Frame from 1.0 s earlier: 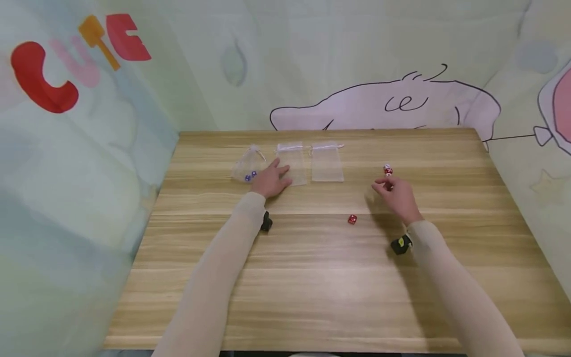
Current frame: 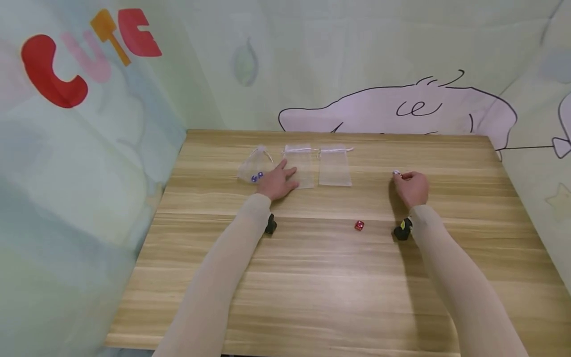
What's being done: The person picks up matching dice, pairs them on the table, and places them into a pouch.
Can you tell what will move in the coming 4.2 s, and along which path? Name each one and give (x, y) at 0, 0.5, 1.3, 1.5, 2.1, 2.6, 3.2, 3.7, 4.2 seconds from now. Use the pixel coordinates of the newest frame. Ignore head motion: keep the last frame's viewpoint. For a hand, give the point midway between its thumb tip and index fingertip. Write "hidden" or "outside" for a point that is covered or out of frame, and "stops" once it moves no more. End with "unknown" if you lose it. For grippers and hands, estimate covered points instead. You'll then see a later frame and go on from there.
red die: hidden hidden (374, 212) (372, 220) (370, 224) stops
sheer white drawstring pouch: (300, 167) (300, 167) (300, 167) (300, 167) (300, 167) (296, 166) (324, 171) (333, 196) (326, 194)
left hand: (287, 175) (287, 174) (287, 174) (287, 175) (286, 176) (283, 174) (302, 185) (313, 202) (296, 188)
right hand: (385, 177) (384, 176) (361, 214) (358, 222) (357, 223) (358, 208) (325, 177) (330, 183) (327, 198)

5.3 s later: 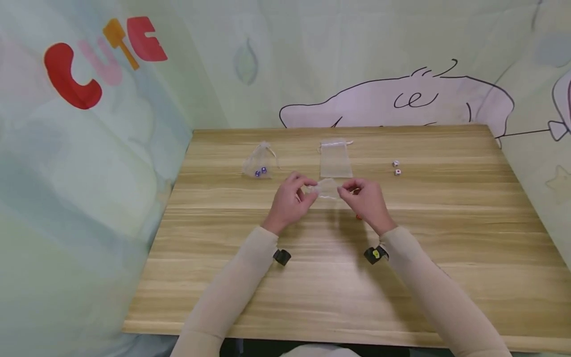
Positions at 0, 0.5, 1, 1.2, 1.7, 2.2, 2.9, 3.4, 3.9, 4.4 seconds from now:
red die: (370, 214) (370, 214) (370, 214) (370, 214) (370, 214) (370, 213) (370, 194) (346, 184) (331, 188) (329, 191)
right hand: (328, 191) (324, 192) (325, 188) (326, 185) (356, 202) (358, 214) (356, 196) (332, 186) (319, 189) (321, 188)

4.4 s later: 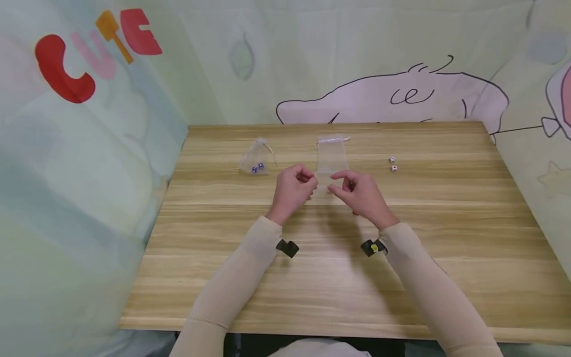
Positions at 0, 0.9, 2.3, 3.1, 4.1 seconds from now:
red die: (355, 212) (355, 212) (357, 209) (356, 190) (327, 181)
right hand: (318, 184) (338, 180) (346, 210) (344, 194) (318, 183)

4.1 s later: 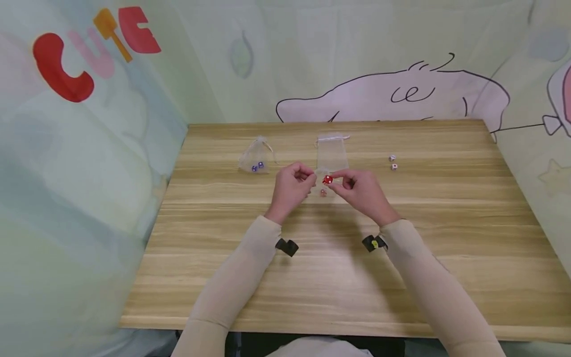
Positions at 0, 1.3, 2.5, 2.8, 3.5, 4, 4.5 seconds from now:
red die: (327, 180) (330, 188) (330, 189) (330, 188) (330, 188) (327, 190) (328, 194)
red die: (323, 193) hidden hidden hidden hidden hidden (311, 202)
left hand: (304, 176) (303, 176) (304, 179) (301, 181) (302, 187) (304, 191) (299, 183)
right hand: (318, 182) (332, 186) (334, 184) stops

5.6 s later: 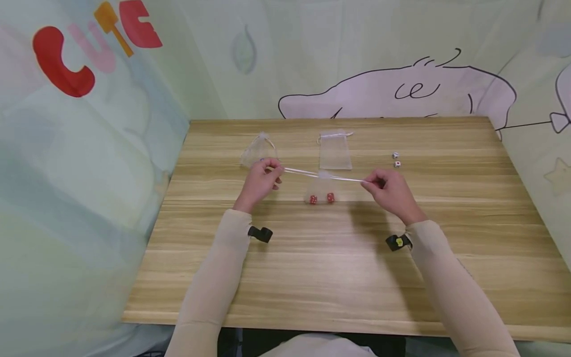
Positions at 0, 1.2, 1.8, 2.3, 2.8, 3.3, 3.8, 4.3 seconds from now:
red die: (330, 198) (328, 196) (329, 193) (330, 196) (317, 187) (302, 174) (298, 168) (297, 165)
red die: (313, 200) (310, 196) (310, 193) (311, 187) (302, 183) (288, 173) (283, 169) hidden
sheer white drawstring pouch: (321, 190) (319, 188) (321, 180) (328, 179) (315, 172) (297, 158) (291, 154) (293, 150)
left hand: (273, 169) (267, 172) (292, 183) (307, 185) (292, 176) (276, 165) (271, 159) (283, 158)
right hand: (352, 185) (352, 187) (340, 187) (335, 189) (332, 188) (337, 189) (345, 192) (349, 194)

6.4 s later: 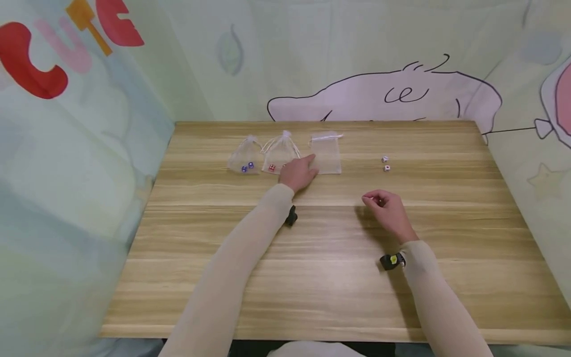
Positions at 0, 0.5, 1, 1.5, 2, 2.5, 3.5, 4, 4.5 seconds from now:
white die: (386, 168) (386, 168) (386, 168) (388, 168) (386, 169) (380, 178) (356, 220) stops
right hand: (351, 199) (370, 180) (375, 172) (374, 172) (373, 172) (367, 181) (346, 223) (346, 225) (348, 220)

